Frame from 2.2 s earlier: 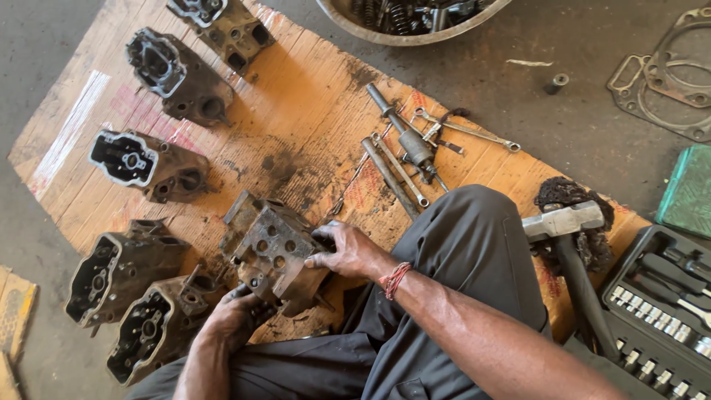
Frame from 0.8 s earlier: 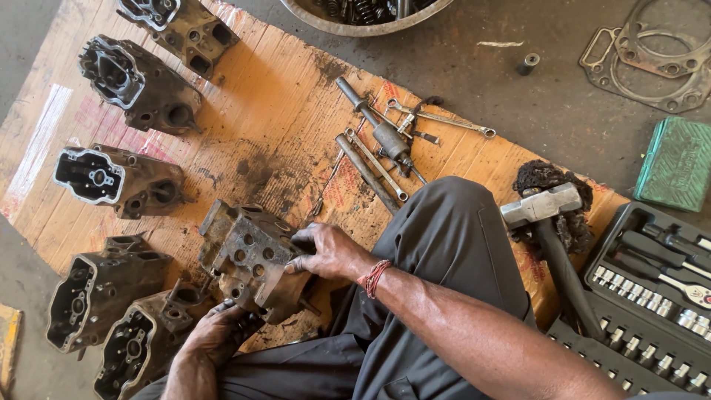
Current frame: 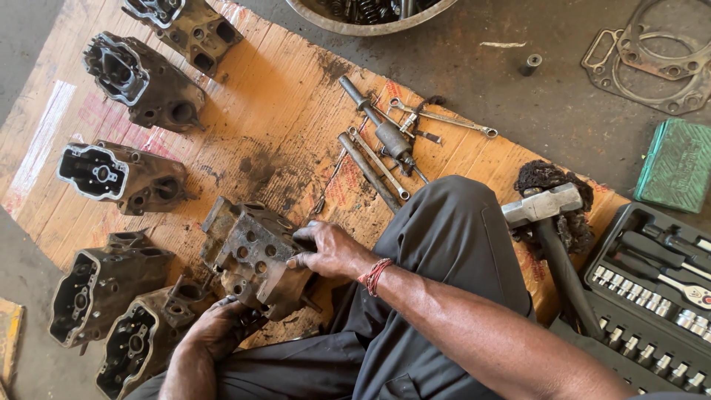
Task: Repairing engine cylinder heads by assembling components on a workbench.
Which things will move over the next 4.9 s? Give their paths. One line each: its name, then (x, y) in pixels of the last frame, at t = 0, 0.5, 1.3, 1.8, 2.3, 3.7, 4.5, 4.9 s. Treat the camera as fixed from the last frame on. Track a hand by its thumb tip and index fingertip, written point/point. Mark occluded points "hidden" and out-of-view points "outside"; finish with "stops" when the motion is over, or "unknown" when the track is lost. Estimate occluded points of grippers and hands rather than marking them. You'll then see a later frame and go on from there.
left hand: (249, 297)/(257, 295) (247, 300)/(255, 295) (243, 288)/(247, 283) (242, 289)/(247, 283) (242, 286)/(248, 282) (257, 285)/(260, 286) (250, 285)/(255, 287) (256, 284)/(260, 284)
right hand: (287, 268)/(297, 239) (288, 269)/(296, 239) (276, 267)/(279, 224) (276, 264)/(279, 223) (275, 263)/(277, 223) (273, 263)/(289, 224) stops

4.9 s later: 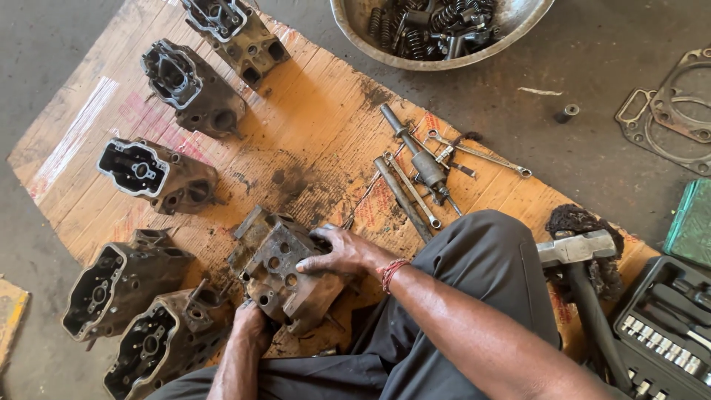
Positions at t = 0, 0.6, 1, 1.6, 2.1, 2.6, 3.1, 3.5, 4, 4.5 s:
left hand: (270, 290)/(274, 291) (262, 287)/(269, 287) (255, 287)/(263, 283) (245, 292)/(252, 288) (243, 293)/(249, 288) (240, 297)/(259, 297) (265, 298)/(266, 296) (248, 298)/(256, 296) (263, 291)/(273, 289) (259, 290)/(272, 292)
right hand: (303, 271)/(317, 233) (298, 265)/(316, 228) (295, 266)/(325, 203) (293, 270)/(315, 215) (292, 267)/(316, 204) (294, 268)/(318, 224) (309, 281)/(332, 227) (312, 282)/(323, 244) (311, 289)/(345, 222) (308, 293)/(338, 227)

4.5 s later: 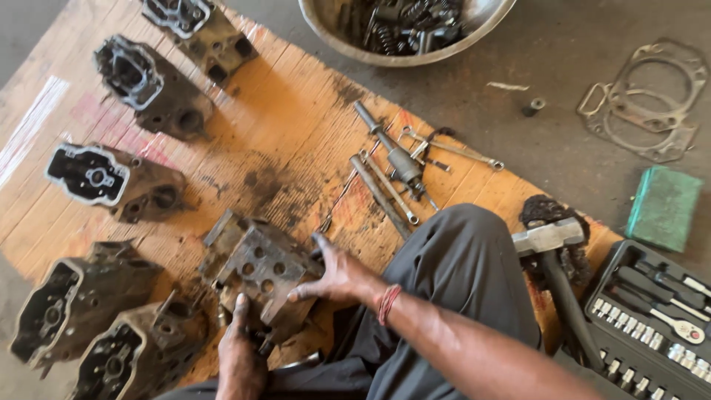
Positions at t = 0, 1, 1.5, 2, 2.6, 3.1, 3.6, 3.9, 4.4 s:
grimy cylinder head with round holes: (260, 274) (273, 266) (270, 270) (273, 268) (272, 267) (273, 274) (280, 270) (283, 275) (292, 274)
left hand: (242, 297)/(255, 298) (240, 294)/(259, 294) (225, 303)/(253, 297) (229, 302)/(255, 294) (225, 309)/(255, 304) (233, 309)/(267, 301) (235, 306)/(265, 302) (241, 315)/(270, 309) (250, 308)/(282, 303)
right hand: (295, 297)/(322, 228) (304, 262)/(329, 221) (324, 235)/(330, 239) (326, 221)/(338, 220) (319, 240)/(320, 240) (326, 221)/(328, 230) (333, 243)/(335, 230) (323, 240)/(330, 249) (331, 242)/(345, 240)

